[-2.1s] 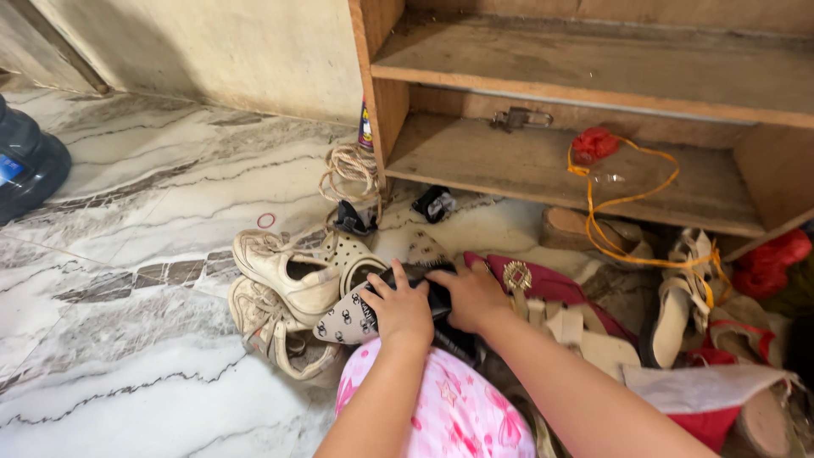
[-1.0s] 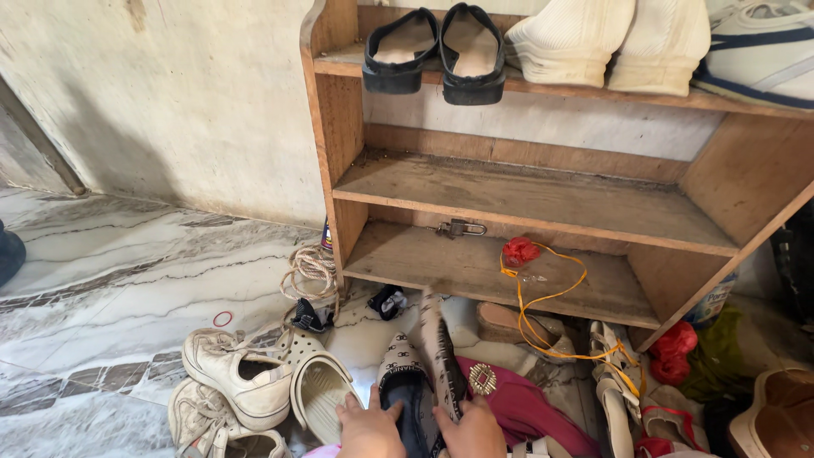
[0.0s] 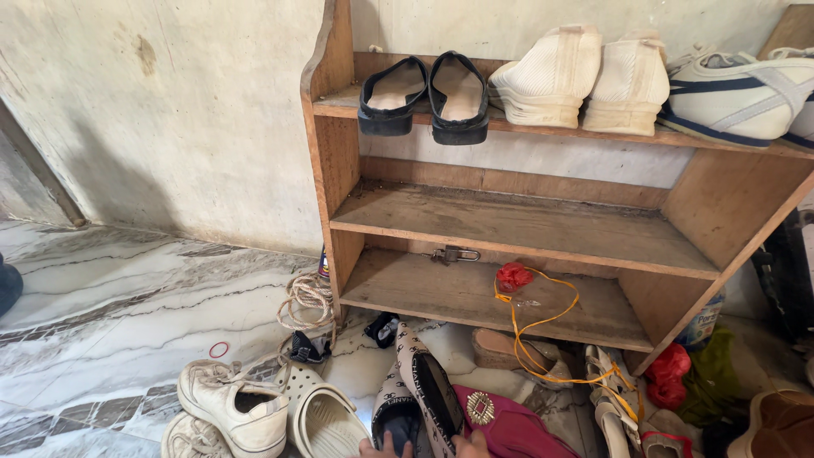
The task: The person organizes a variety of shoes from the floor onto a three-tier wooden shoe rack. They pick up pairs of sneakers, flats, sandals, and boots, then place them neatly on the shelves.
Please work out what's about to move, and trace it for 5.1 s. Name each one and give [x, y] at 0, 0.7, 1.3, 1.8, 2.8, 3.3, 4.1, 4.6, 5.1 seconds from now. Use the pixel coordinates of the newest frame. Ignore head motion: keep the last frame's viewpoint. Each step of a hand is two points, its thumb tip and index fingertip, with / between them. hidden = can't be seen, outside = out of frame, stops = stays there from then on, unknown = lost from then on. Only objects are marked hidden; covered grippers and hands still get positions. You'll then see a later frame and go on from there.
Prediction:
patterned beige flat shoe: [398, 413] [390, 387] [394, 411] [397, 410] [392, 219] [369, 224] [360, 205] [371, 212] [371, 212]
patterned beige flat shoe: [430, 388] [451, 392] [452, 416] [455, 395] [481, 232] [427, 226] [409, 204] [423, 216] [423, 216]
left hand: outside/[395, 450] [395, 410]/[388, 412] outside/[406, 443] outside/[416, 432] [422, 317]/[413, 272] [368, 280]/[368, 253] [362, 257]/[347, 207] [378, 428]/[347, 365] outside/[466, 452]
right hand: [435, 453]/[454, 428] [460, 442]/[477, 409] outside/[470, 441] [459, 447]/[470, 410] [482, 302]/[494, 257] [418, 272]/[424, 247] [384, 257]/[399, 213] [387, 421]/[390, 361] outside/[501, 456]

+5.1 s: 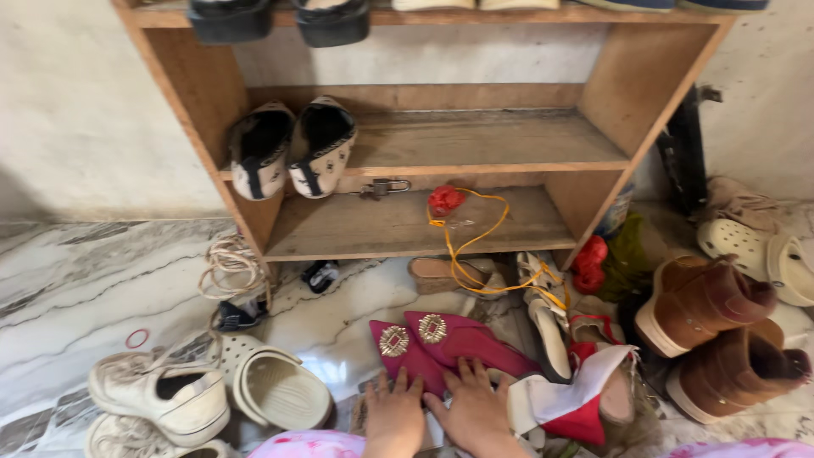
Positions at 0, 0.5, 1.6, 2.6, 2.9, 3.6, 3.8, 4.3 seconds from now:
pink jeweled slingback shoe: [404, 356] [422, 360] [391, 311] [429, 378] [421, 360] [395, 268] [389, 214] [392, 189]
pink jeweled slingback shoe: [464, 341] [470, 348] [450, 294] [456, 366] [462, 343] [488, 254] [482, 216] [462, 183]
left hand: [413, 401]/[416, 373] [441, 403]/[432, 370] [382, 342]/[373, 338] [442, 396]/[429, 349] [434, 373]/[416, 360] [399, 291]/[378, 261] [389, 239]/[381, 221] [351, 195]/[376, 203]
right hand: [426, 400]/[447, 368] [473, 390]/[487, 378] [475, 345]/[498, 303] [467, 410]/[459, 372] [460, 391]/[476, 336] [479, 310]/[521, 252] [469, 262]/[516, 219] [455, 208]/[479, 184]

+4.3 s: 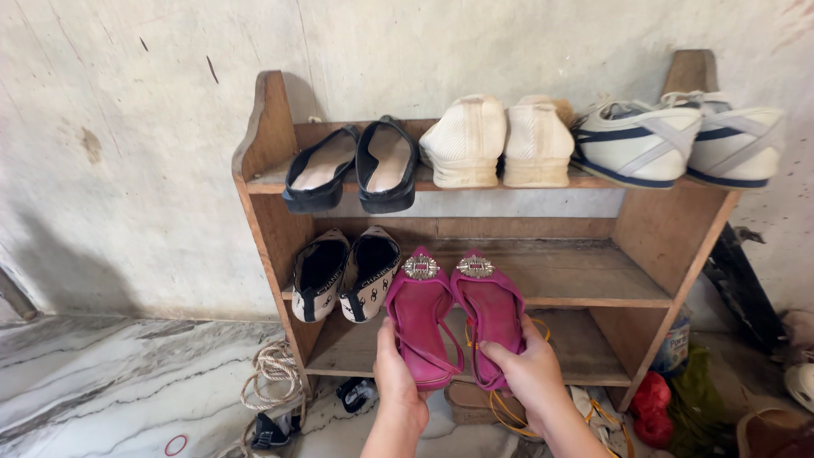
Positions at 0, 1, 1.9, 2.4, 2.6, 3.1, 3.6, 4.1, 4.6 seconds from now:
pink jeweled slingback shoe: [422, 318] [428, 280] stops
pink jeweled slingback shoe: [488, 316] [486, 281] stops
cream rubber clog: outside outside outside outside outside outside outside [497, 443] [598, 442]
left hand: [386, 321]/[409, 324] [443, 388]/[408, 367] outside/[334, 454] outside outside outside/[365, 457] outside/[361, 450] [489, 442]/[436, 396] outside/[525, 420]
right hand: [481, 340]/[507, 313] [461, 387]/[498, 335] outside/[461, 447] outside outside outside/[426, 455] outside/[432, 449] [529, 445]/[518, 408] outside/[620, 427]

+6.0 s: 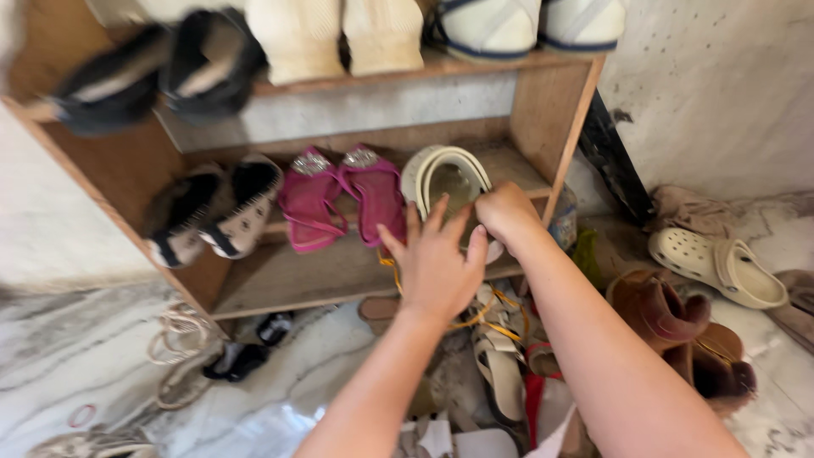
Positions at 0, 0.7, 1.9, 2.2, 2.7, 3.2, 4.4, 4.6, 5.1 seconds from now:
cream rubber clog: [448, 193] [436, 162] [433, 173] stops
cream rubber clog: [716, 266] [716, 266] [716, 266] [716, 266] [716, 266] [707, 258] [693, 248] [632, 258] [548, 223]
left hand: [482, 235]/[467, 202] [465, 220]/[442, 182] outside/[351, 400] outside/[388, 396] [588, 374]/[570, 304] [694, 336]/[666, 271] [693, 357]/[672, 280] [676, 365]/[629, 282] [612, 333]/[522, 236]
right hand: [487, 203]/[484, 204] [462, 167]/[469, 159] [439, 449]/[434, 393] [446, 431]/[454, 370] [624, 342]/[639, 292] [690, 283]/[727, 275] [695, 260]/[699, 249] [634, 272]/[639, 262] [509, 238]/[521, 231]

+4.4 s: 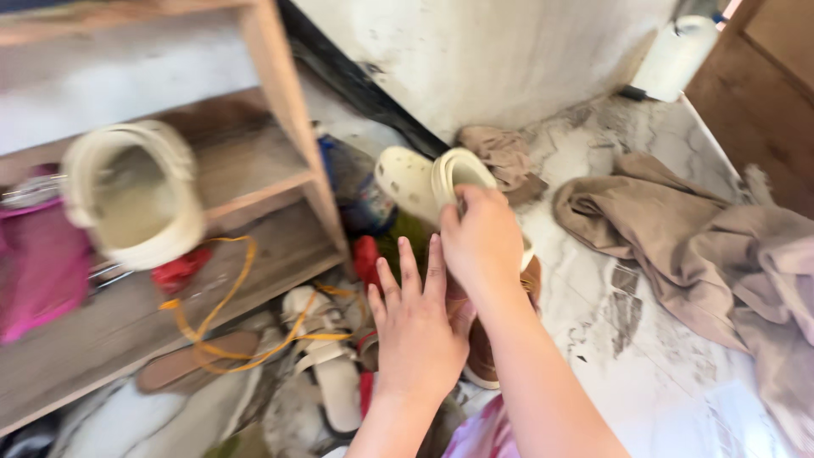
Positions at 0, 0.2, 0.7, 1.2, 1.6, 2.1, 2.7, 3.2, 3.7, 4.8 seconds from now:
cream rubber clog: [445, 193] [364, 232] [183, 234] [107, 203] [181, 189] [177, 156] stops
white strappy sandal: outside outside outside outside outside outside outside hidden hidden [272, 452]
left hand: [468, 311]/[431, 237] [441, 335]/[376, 258] [286, 368]/[141, 267] [189, 297]/[105, 217] [223, 302]/[90, 227] [235, 314]/[138, 225] outside outside outside/[240, 444] outside
right hand: [452, 206]/[458, 192] [372, 246]/[385, 230] [144, 270]/[183, 248] [167, 253]/[171, 197] [231, 244]/[249, 207] [235, 240]/[246, 182] [292, 455]/[279, 388] outside/[272, 438] outside/[273, 444] [301, 428]/[300, 428]

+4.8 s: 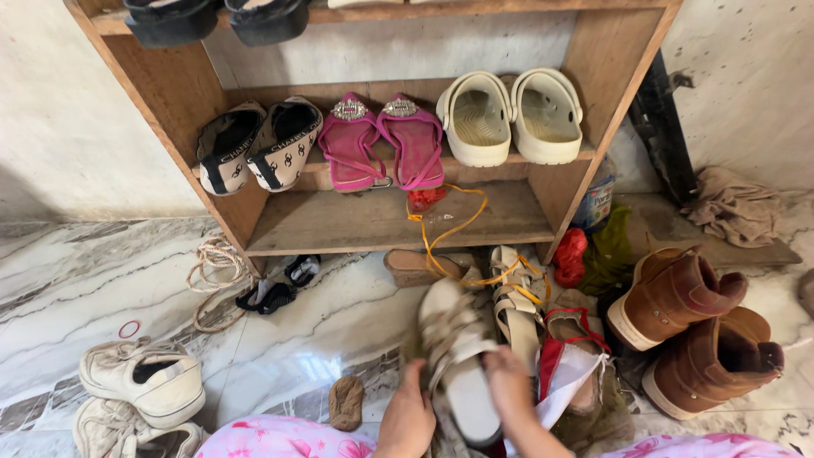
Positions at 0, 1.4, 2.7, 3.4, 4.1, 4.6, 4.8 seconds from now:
white strappy sandal: [458, 360] [439, 368] [438, 368] [445, 365] [407, 348] [310, 283] [289, 269]
white strappy sandal: [516, 305] [516, 292] [527, 324] [522, 353] [509, 349] [364, 274] [346, 253]
left hand: [424, 394]/[423, 366] [436, 388]/[429, 371] [435, 397]/[421, 372] [431, 385]/[430, 371] [383, 375]/[385, 357] [298, 301]/[305, 291] [271, 284]/[278, 279]
right hand: [490, 353]/[483, 354] [513, 329]/[531, 326] [537, 327]/[525, 333] [531, 358]/[528, 362] [564, 412]/[548, 349] [388, 308]/[393, 302] [370, 289]/[368, 290]

